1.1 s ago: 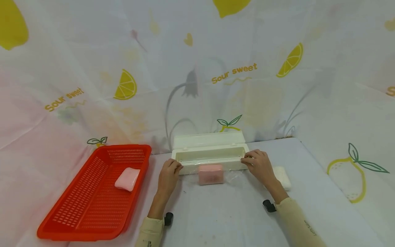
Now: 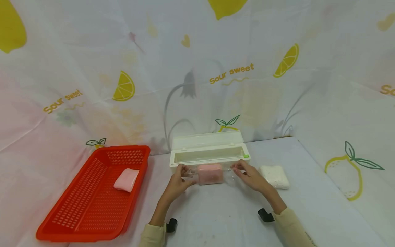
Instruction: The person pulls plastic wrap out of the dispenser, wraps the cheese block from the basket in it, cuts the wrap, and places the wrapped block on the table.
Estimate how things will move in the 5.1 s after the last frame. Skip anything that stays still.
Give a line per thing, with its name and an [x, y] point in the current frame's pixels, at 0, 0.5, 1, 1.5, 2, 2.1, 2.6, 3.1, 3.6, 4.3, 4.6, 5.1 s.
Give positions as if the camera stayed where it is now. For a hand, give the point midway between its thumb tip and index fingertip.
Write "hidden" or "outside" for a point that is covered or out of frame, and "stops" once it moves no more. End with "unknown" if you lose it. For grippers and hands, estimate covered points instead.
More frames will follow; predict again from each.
pink cheese block: [210, 174] [210, 175] [210, 176] [211, 184] [215, 201] [216, 205] stops
clear plastic wrap sheet: [211, 174] [211, 175] [210, 176] [211, 184] [216, 202] [217, 206] [217, 208] [216, 208] stops
left hand: [190, 176] [193, 175] [195, 175] [195, 171] [211, 178] [213, 180] [211, 182] [208, 227] [215, 226] [209, 212] [208, 210] [225, 219]
right hand: [229, 170] [224, 174] [221, 174] [224, 185] [227, 215] [226, 220] [224, 223] [233, 221] [222, 227] [218, 210] [218, 207] [233, 187]

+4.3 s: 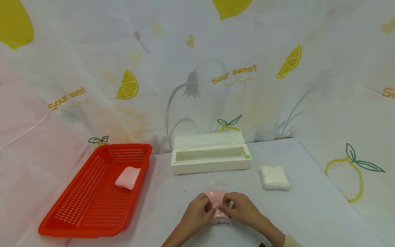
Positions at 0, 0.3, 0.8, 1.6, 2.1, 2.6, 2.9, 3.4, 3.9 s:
clear plastic wrap sheet: [218, 204] [218, 205] [218, 204] [223, 205] [222, 208] [221, 212] [221, 213] [219, 207] [219, 209]
left hand: [209, 211] [209, 208] [226, 218] [222, 215] [218, 230] [213, 222] [216, 226] [216, 214] [216, 217]
right hand: [218, 209] [218, 206] [233, 187] [237, 185] [236, 187] [230, 213] [228, 228] [220, 217] [218, 212]

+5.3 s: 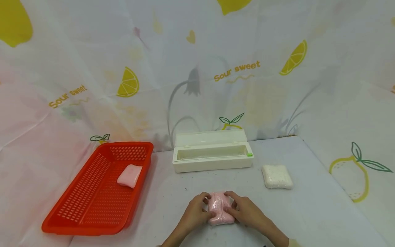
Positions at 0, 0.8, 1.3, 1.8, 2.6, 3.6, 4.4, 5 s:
pink cheese block: [220, 209] [288, 167] [305, 177] stops
clear plastic wrap sheet: [220, 209] [288, 167] [305, 177] stops
clear plastic wrap sheet: hidden hidden hidden hidden hidden [213, 151] [213, 142] [213, 144]
left hand: [210, 208] [204, 200] [198, 198] [188, 189] [184, 157] [182, 153] [178, 143] [179, 142]
right hand: [220, 203] [294, 162] [314, 172] [309, 170] [246, 154] [237, 150] [239, 136] [238, 136]

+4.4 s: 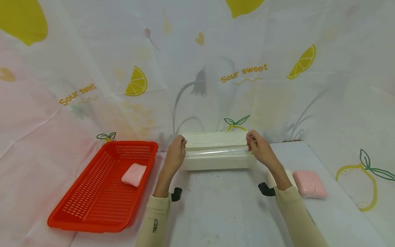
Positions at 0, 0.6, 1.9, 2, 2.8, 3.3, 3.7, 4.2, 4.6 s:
left hand: [183, 143] [184, 143] [183, 133] [182, 132] [178, 125] [182, 128] [184, 135] [185, 139] [185, 141]
right hand: [244, 139] [243, 139] [244, 129] [245, 128] [252, 120] [247, 126] [240, 137] stops

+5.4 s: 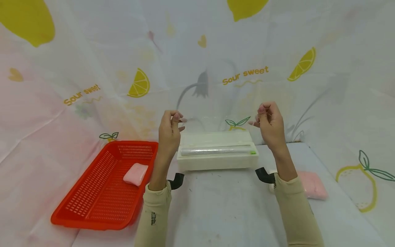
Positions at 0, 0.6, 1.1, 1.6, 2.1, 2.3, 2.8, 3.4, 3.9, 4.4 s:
green slide cutter: [253, 152] [254, 156] [253, 159] [253, 159] [253, 159] [253, 159] [253, 159] [253, 159] [253, 156] [252, 161]
clear plastic wrap sheet: [218, 134] [217, 144] [218, 146] [219, 151] [219, 161] [219, 160] [217, 160] [217, 137] [218, 122] [221, 126]
left hand: [177, 116] [169, 139] [176, 140] [186, 143] [192, 157] [192, 156] [191, 153] [182, 118] [176, 96] [169, 99]
right hand: [256, 111] [259, 124] [259, 127] [249, 137] [242, 150] [241, 152] [238, 147] [248, 107] [260, 88] [273, 84]

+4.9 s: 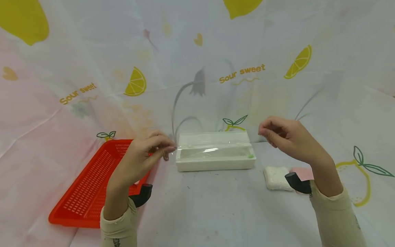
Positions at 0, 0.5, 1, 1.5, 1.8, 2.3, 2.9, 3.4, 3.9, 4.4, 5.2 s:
clear plastic wrap sheet: [216, 149] [219, 181] [219, 196] [218, 199] [219, 201] [218, 204] stops
left hand: [171, 152] [175, 198] [174, 234] outside [181, 244] [181, 245] [167, 212] [141, 177] [134, 169] unknown
right hand: [258, 136] [267, 198] [267, 228] [260, 236] [254, 236] [248, 239] stops

